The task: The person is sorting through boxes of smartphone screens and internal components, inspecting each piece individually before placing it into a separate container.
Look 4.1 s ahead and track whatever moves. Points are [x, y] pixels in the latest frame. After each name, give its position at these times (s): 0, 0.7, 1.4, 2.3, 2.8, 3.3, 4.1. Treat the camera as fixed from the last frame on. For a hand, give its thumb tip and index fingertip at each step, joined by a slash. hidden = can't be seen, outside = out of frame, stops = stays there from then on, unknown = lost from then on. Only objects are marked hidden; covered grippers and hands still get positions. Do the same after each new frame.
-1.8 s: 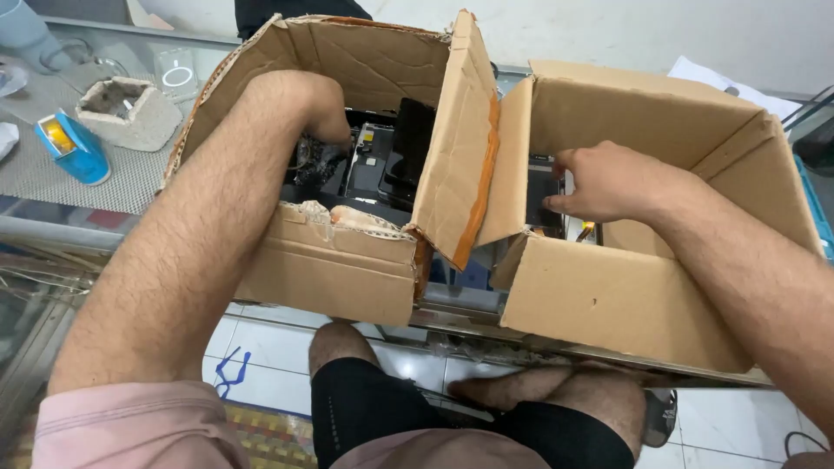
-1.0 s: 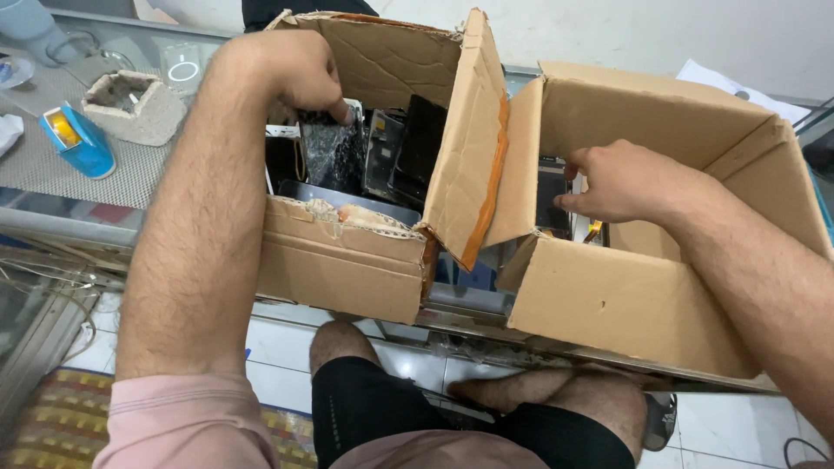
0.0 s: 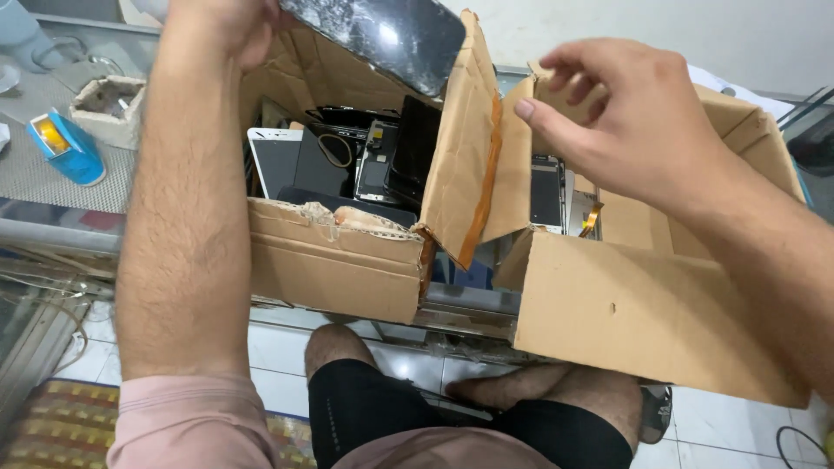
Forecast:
shattered black phone screen: [359, 75] [444, 67] [603, 109] [678, 74] [659, 84] [581, 163] [589, 209]
black-backed phone screen with silver plates: [370, 65] [429, 58] [435, 70] [452, 70] [451, 68] [454, 71] [458, 65]
right hand: [522, 109]/[539, 77] [474, 128]/[493, 48] [596, 154]/[651, 75] [736, 87]/[631, 102] [712, 103]/[624, 118] [564, 174]/[617, 209] [590, 88]/[568, 113]

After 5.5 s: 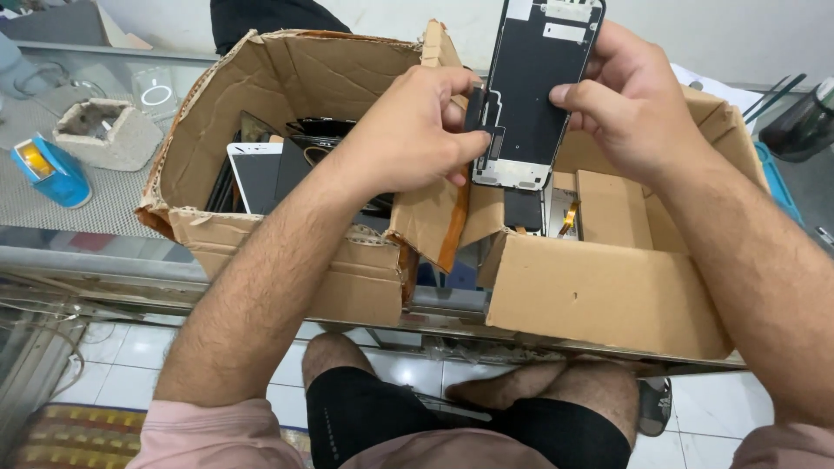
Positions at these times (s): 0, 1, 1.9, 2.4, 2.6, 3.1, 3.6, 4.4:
black-backed phone screen with silver plates: [537, 89] [566, 142] [525, 134] [523, 131] [523, 125] [526, 128] [545, 131] [538, 156]
left hand: [486, 139]/[501, 126] [488, 166]/[493, 161] [478, 175]/[501, 152] [477, 174]/[491, 127] [477, 174]/[486, 125] [474, 175]/[498, 114] [499, 231]/[536, 107] [379, 164]/[391, 163]
right hand: [556, 91]/[547, 55] [556, 138]/[569, 60] [550, 147]/[541, 99] [551, 150]/[546, 88] [544, 155]/[566, 88] [544, 153]/[565, 82] [536, 201]/[522, 166] [536, 176]/[600, 203]

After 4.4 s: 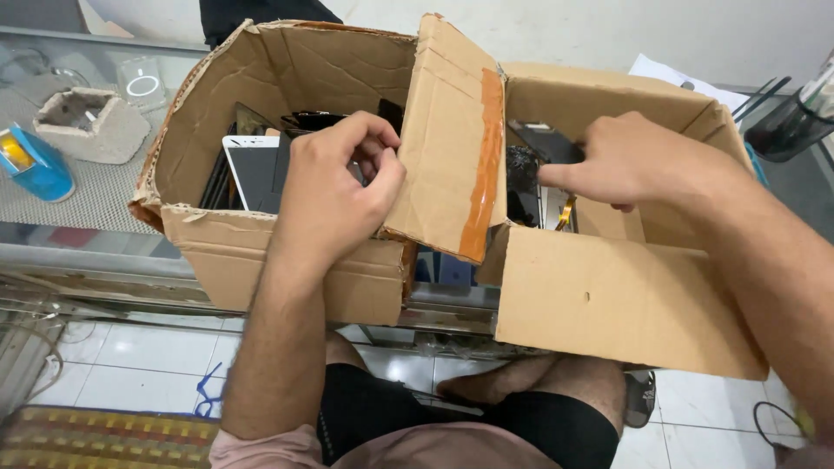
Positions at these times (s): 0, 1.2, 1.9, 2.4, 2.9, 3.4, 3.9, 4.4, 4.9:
black-backed phone screen with silver plates: [554, 150] [520, 184] [522, 185] [524, 187] [531, 202] stops
phone screen with orange flex cable and green sticker: [284, 163] [284, 163] [293, 173] [306, 161] [368, 56] [576, 87] [548, 98] [529, 107] [496, 91]
left hand: [384, 158]/[397, 157] [280, 147]/[265, 136] [283, 141]/[272, 141] [294, 123]/[271, 120] outside/[206, 8] [490, 165]/[509, 145] [474, 126]/[482, 115] [479, 142]/[477, 144] [464, 118]/[471, 109]
right hand: [538, 173]/[600, 200] [522, 180]/[549, 168] [524, 189]/[553, 181] [524, 189]/[557, 181] [539, 117]/[533, 125] [567, 69]/[551, 88] [549, 100]/[533, 106] [518, 145]/[512, 119] [507, 131]/[539, 54]

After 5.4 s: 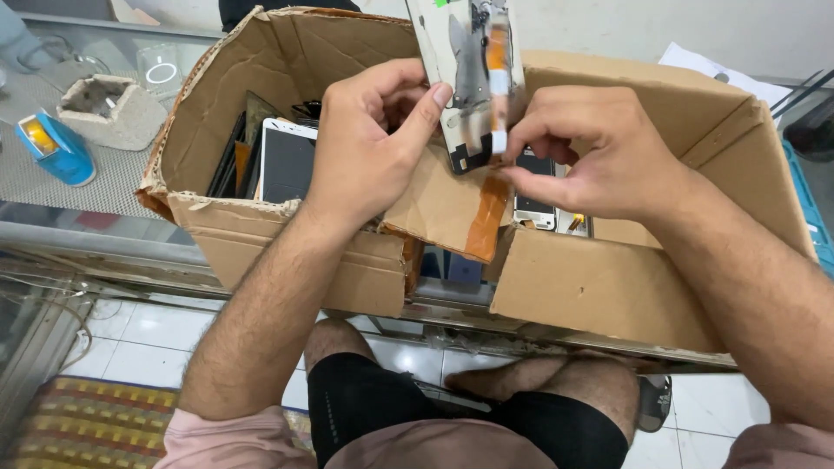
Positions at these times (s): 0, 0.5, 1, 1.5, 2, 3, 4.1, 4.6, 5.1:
phone screen with orange flex cable and green sticker: [467, 72] [466, 67] [476, 67] [484, 75] [482, 78] [502, 103] [545, 183] [536, 202] [536, 202]
left hand: [448, 88]/[459, 87] [437, 78]/[447, 76] [439, 79]/[452, 72] [455, 96]/[469, 97] [453, 96]/[470, 86] [475, 118]/[487, 87] [458, 119]/[457, 116] [306, 91]/[292, 100] [283, 140]/[261, 92]
right hand: [496, 173]/[507, 164] [501, 174]/[506, 175] [498, 169]/[505, 169] [496, 171]/[497, 126] [505, 157]/[523, 60] [512, 129]/[507, 85] [545, 173]/[555, 172] [544, 150]/[594, 185] [545, 170]/[593, 181]

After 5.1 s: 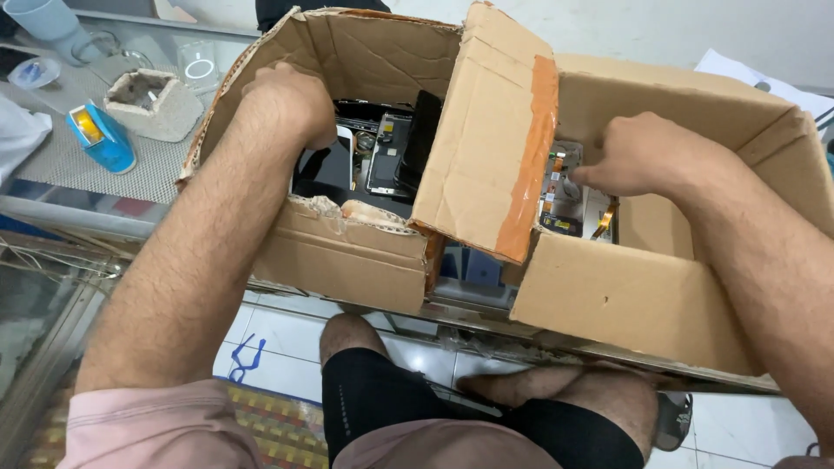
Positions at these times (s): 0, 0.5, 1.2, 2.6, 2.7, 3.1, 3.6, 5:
white-framed phone screen: [326, 162] [326, 165] [317, 149] [635, 81] [642, 78] [594, 97] [587, 88] [547, 100]
left hand: [316, 136]/[297, 89] [321, 142]/[303, 102] [314, 107]/[293, 98] unknown
right hand: [573, 175]/[622, 188] [574, 175]/[594, 153] [574, 175]/[591, 153] [650, 70]/[556, 55] [686, 51]/[547, 59] [642, 94]/[538, 119] [632, 116]/[548, 91] [580, 120]/[567, 102]

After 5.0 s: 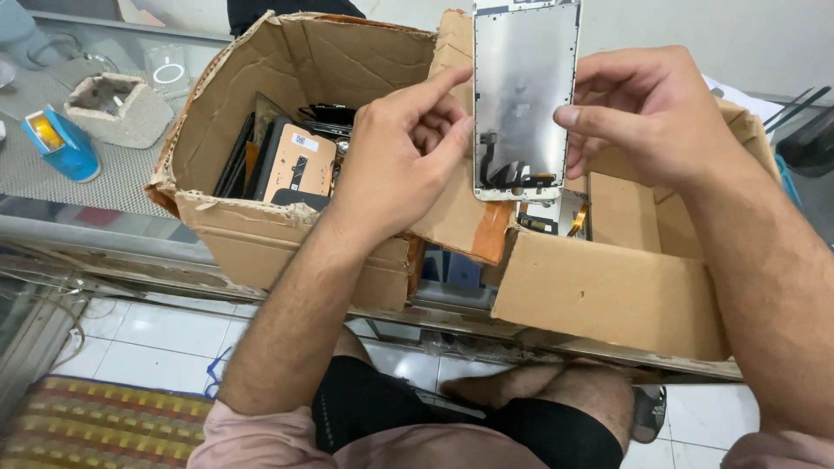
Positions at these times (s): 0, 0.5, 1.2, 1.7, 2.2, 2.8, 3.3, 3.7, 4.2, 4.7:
white-framed phone screen: [524, 99] [524, 95] [569, 119] [570, 174] [542, 185] stops
copper-backed phone screen: [301, 164] [301, 164] [301, 164] [301, 164] [301, 164] [301, 164] [296, 182] [366, 154] [422, 95] [474, 28]
left hand: [467, 127]/[476, 68] [471, 134]/[476, 63] [459, 127]/[461, 114] [462, 132]/[463, 125] [419, 99]/[426, 109] [298, 144]/[283, 129] [313, 172]/[297, 132] [387, 119]/[388, 99] [408, 38]/[434, 45] outside/[341, 2]
right hand: [555, 120]/[542, 103] [558, 113]/[548, 115] [603, 103]/[608, 125] [588, 151]/[591, 168] [552, 172]/[573, 195] [543, 184]/[578, 179] [544, 191]/[570, 180] [628, 210]/[645, 185] [675, 225]/[686, 198] [687, 106]/[680, 102]

